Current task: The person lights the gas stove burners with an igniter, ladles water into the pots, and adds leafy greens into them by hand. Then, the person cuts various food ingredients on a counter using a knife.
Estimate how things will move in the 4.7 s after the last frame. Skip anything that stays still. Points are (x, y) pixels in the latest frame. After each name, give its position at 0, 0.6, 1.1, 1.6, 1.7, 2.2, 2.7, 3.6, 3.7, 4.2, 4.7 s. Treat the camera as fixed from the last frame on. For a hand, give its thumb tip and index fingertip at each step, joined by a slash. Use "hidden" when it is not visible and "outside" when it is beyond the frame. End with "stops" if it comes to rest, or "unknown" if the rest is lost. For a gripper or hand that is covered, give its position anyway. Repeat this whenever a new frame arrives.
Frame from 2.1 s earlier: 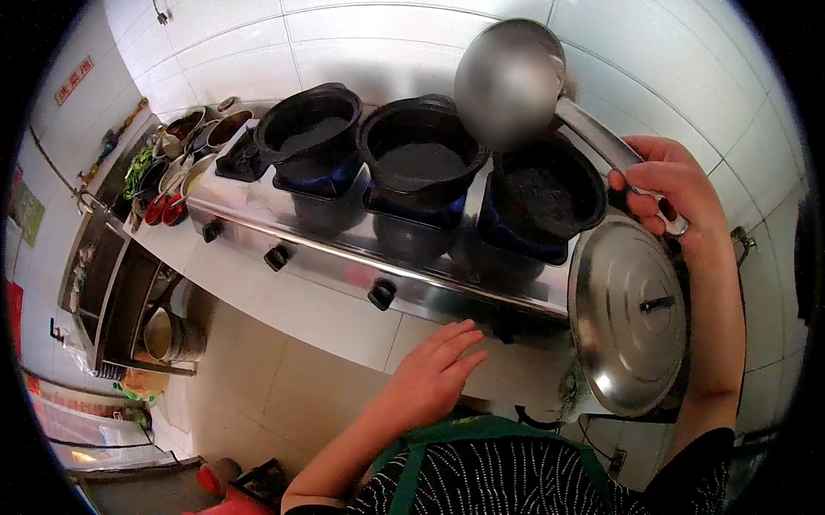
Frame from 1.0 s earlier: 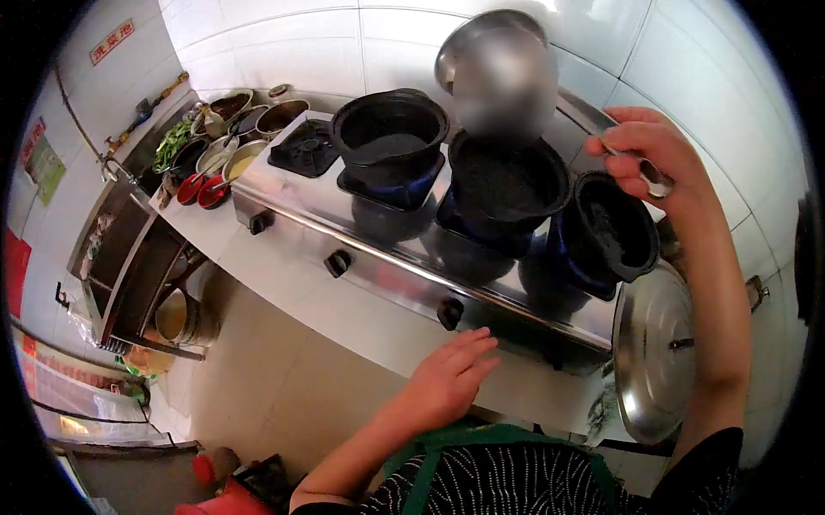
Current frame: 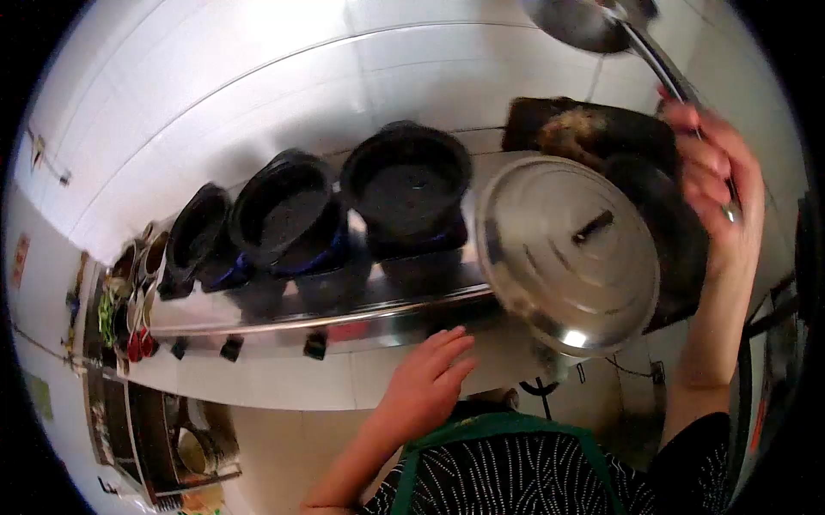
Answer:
steel long-handled ladle: (606, 23) (779, 233) (772, 225) (771, 224) (772, 224) (772, 225) (744, 209) (544, 213) (528, 229) stops
large round steel lid: (567, 251) (582, 256) (631, 231) (648, 229) (648, 228) (648, 226) (660, 226) stops
left hand: (452, 374)/(471, 357) (607, 226)/(610, 209) (658, 196)/(656, 190) (670, 198)/(670, 195) (670, 197)/(671, 194) (671, 195)/(671, 191) (687, 227)/(682, 225) (568, 289)/(553, 268) (570, 343)/(567, 316) (428, 457)/(433, 441) (339, 476)/(330, 456)
right hand: (703, 116)/(675, 103) (761, 316)/(757, 301) (754, 298)/(751, 284) (754, 296)/(751, 281) (754, 297)/(752, 282) (755, 299)/(753, 287) (725, 290)/(722, 274) (573, 278)/(580, 265) (593, 297)/(595, 286) (427, 459)/(426, 446) (347, 476)/(343, 468)

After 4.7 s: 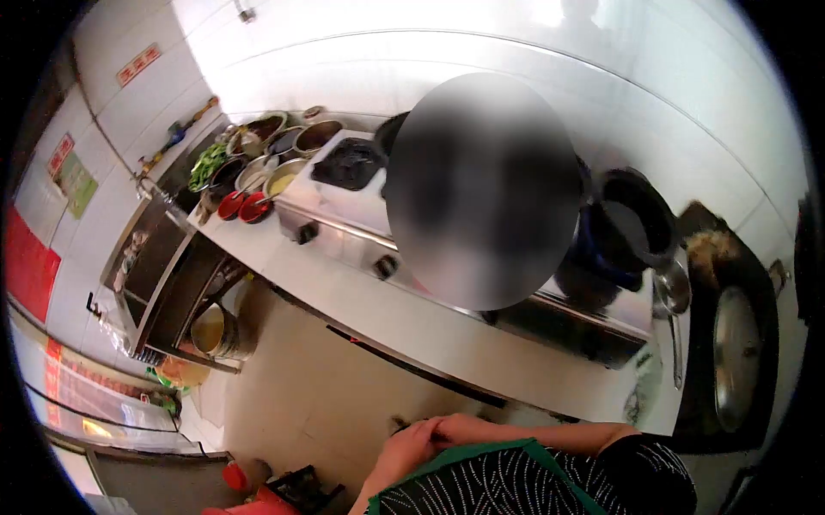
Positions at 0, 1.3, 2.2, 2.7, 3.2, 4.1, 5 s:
handful of leafy greens: hidden hidden hidden hidden (201, 164) (193, 149) (176, 146)
left hand: (436, 442)/(439, 418) (211, 249)/(219, 247) (193, 213)/(198, 207) (190, 164)/(190, 147) (205, 163)/(209, 149) (191, 154)/(190, 147) (175, 150)/(173, 146)
right hand: (436, 445)/(431, 435) (217, 264)/(221, 264) (204, 229)/(207, 229) (183, 178)/(185, 178) (196, 151)/(198, 148) (219, 144)/(217, 140) (212, 131)/(215, 127)

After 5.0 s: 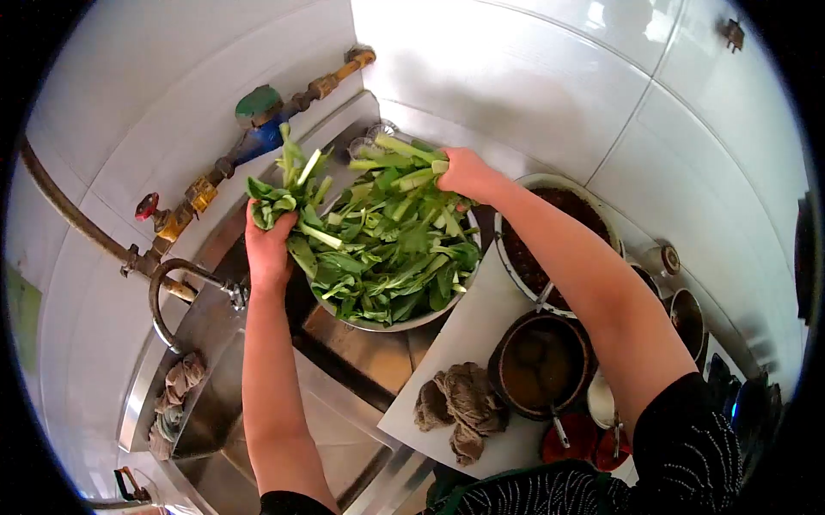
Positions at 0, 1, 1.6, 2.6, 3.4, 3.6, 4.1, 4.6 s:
handful of leafy greens: (286, 193) (796, 275) (756, 413) stops
handful of leafy greens: (406, 170) hidden (764, 415) hidden hidden hidden hidden hidden
large handful of leafy greens: hidden hidden hidden hidden (387, 221) (382, 215) (387, 191) (448, 116)

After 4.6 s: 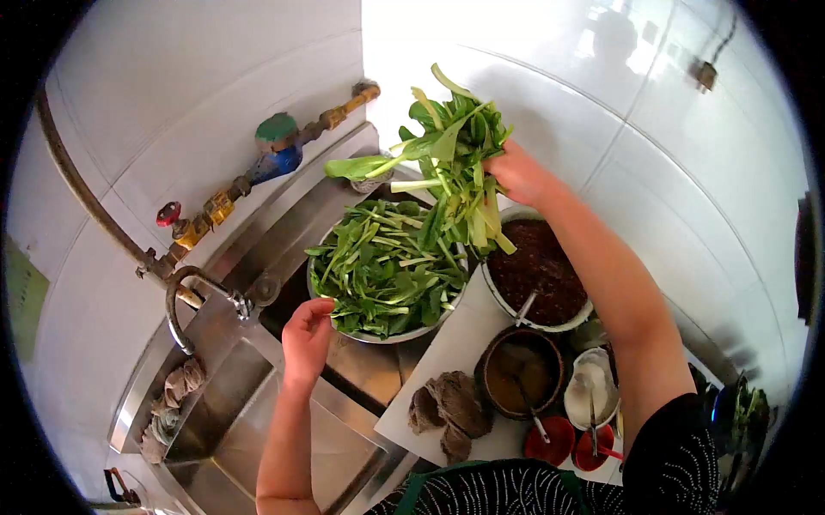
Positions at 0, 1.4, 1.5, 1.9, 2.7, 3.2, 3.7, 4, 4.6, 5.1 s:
large handful of leafy greens: (449, 161) hidden hidden hidden hidden hidden hidden (752, 416) stops
left hand: (327, 317)/(331, 306) (715, 467)/(719, 465) (725, 453)/(728, 452) (750, 399)/(752, 400) (714, 361)/(712, 361) (712, 356)/(711, 356) (768, 393)/(770, 393) unknown

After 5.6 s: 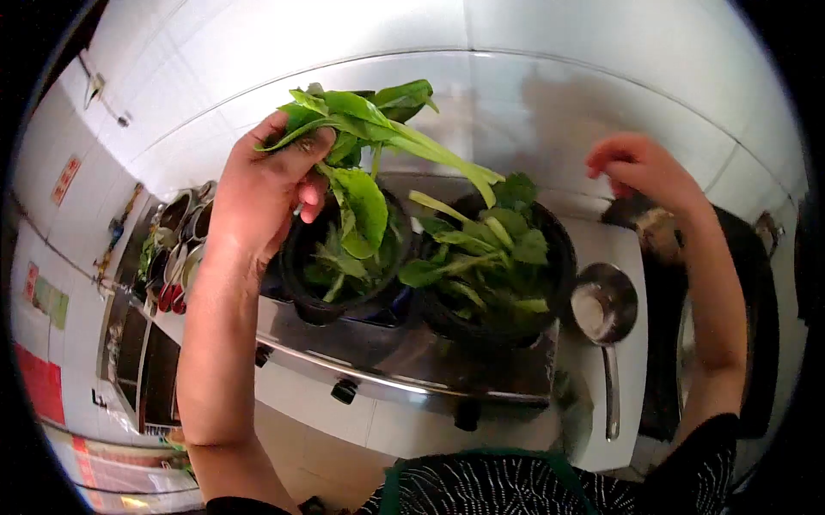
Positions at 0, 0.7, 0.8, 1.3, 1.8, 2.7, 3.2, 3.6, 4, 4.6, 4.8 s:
small bunch of leafy greens: (361, 135) (244, 220) (240, 229) (239, 186) (184, 266) (280, 210) (330, 243) (335, 256) (349, 289) stops
left hand: (325, 139)/(326, 133) (199, 206)/(204, 190) (193, 210)/(204, 194) (186, 201)/(191, 191) (162, 251)/(162, 233) (248, 224)/(251, 186) (269, 211)/(272, 191) (255, 204)/(271, 181) (222, 227)/(237, 202) (345, 193)/(371, 187) (310, 219)/(325, 217)
right hand: (609, 172)/(595, 168) (577, 180)/(571, 181) (566, 190)/(560, 192) (602, 195)/(594, 196) (495, 221)/(486, 217) (584, 282)/(574, 255) (447, 462)/(422, 430) (445, 449)/(425, 412) (387, 280)/(386, 274) (552, 171)/(544, 154) (538, 185)/(527, 162)

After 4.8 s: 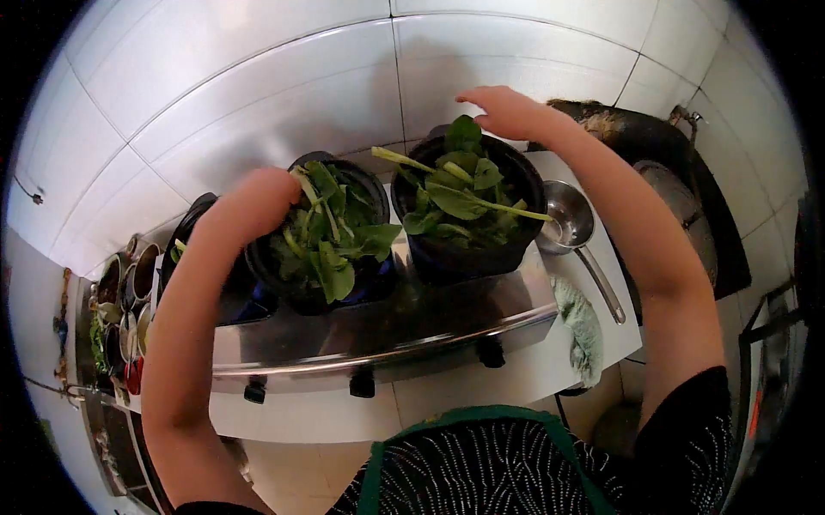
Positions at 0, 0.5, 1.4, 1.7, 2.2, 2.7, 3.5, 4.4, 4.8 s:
green stem piece: (388, 154) (382, 160) (550, 217) (582, 167) (613, 178) (623, 187) (305, 113) (288, 151) (284, 162)
left hand: (276, 199)/(289, 195) (238, 292)/(246, 274) (515, 241)/(518, 222) (522, 231)/(521, 220) (276, 182)/(289, 164) (287, 174)/(288, 166) (270, 166)/(280, 147) (183, 360)/(180, 352) (168, 340)/(165, 331)
right hand: (478, 113)/(462, 98) (396, 146)/(394, 137) (561, 235)/(553, 212) (580, 195)/(575, 202) (613, 183)/(602, 197) (620, 195)/(609, 209) (278, 145)/(298, 152) (293, 185)/(299, 182) (286, 176)/(298, 166)

